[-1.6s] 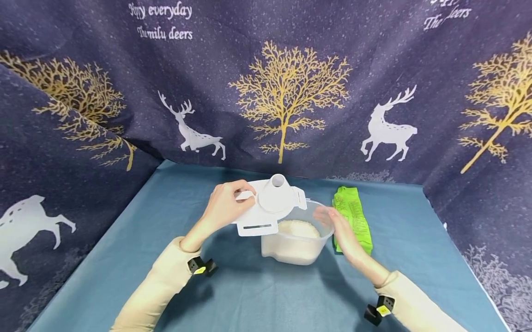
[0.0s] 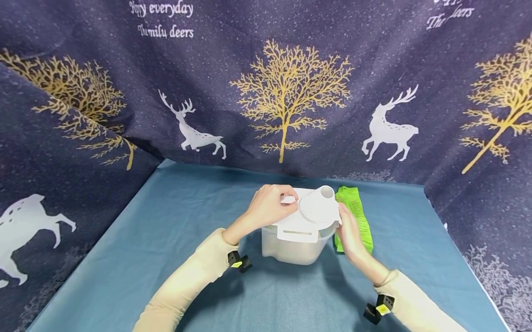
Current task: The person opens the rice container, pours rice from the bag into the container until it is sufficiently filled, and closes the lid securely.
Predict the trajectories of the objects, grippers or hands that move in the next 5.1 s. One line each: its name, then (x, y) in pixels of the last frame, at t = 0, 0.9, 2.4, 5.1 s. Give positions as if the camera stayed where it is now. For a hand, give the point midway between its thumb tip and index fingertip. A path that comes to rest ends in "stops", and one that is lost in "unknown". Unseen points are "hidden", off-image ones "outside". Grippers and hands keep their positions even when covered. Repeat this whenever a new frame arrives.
left hand: (296, 203) (301, 210) (276, 191) (272, 195)
right hand: (333, 205) (339, 214) (328, 199) unknown

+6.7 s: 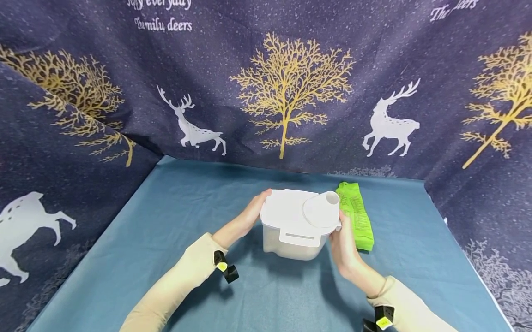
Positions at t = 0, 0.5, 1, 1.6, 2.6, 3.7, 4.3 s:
white lid with conical cup: (298, 212) (299, 212) (297, 214) (295, 215) (294, 215) (291, 219) (290, 219)
translucent rice container: (293, 248) (293, 248) (291, 250) (289, 252) (289, 252) (284, 256) (283, 256)
left hand: (274, 196) (273, 196) (269, 200) (264, 204) (269, 202) (265, 220) (265, 216)
right hand: (333, 212) (330, 208) (327, 208) (326, 208) (327, 210) (317, 204) (317, 205)

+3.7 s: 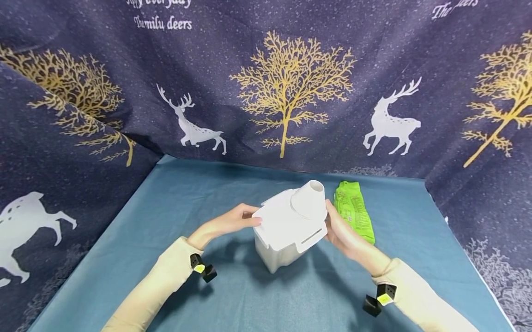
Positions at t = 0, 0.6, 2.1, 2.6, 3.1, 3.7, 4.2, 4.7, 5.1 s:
translucent rice container: (284, 255) (284, 256) (288, 264) (290, 265) stops
left hand: (266, 220) (266, 215) (286, 234) (280, 228) (273, 231) (267, 201) (278, 188) (283, 190) (282, 189)

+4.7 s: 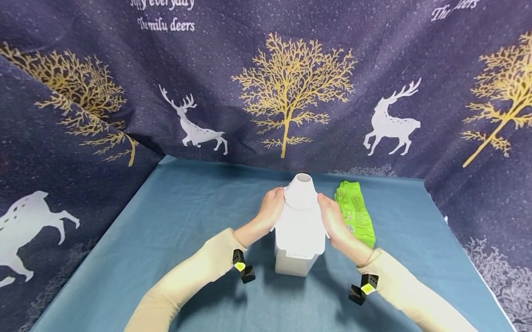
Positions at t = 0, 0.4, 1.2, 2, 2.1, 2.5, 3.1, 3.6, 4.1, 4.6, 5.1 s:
left hand: (284, 190) (284, 189) (286, 187) (288, 194) (287, 195) (287, 195) (286, 196) (286, 195) (285, 194) (282, 191) (277, 200)
right hand: (317, 196) (315, 195) (313, 196) (313, 196) (312, 197) (312, 197) (312, 198) (312, 198) (311, 199) (317, 201) (321, 211)

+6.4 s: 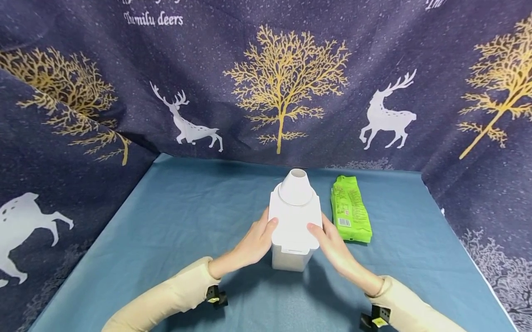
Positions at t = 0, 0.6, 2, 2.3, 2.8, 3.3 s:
white lid with conical cup: (295, 215) (294, 209) (294, 196) (295, 193) (294, 189) (294, 185)
translucent rice container: (290, 260) (290, 253) (291, 237) (291, 235) (290, 229) (290, 224)
left hand: (274, 211) (274, 205) (276, 193) (276, 190) (275, 185) (275, 180)
right hand: (308, 215) (308, 209) (308, 196) (307, 194) (307, 190) (306, 185)

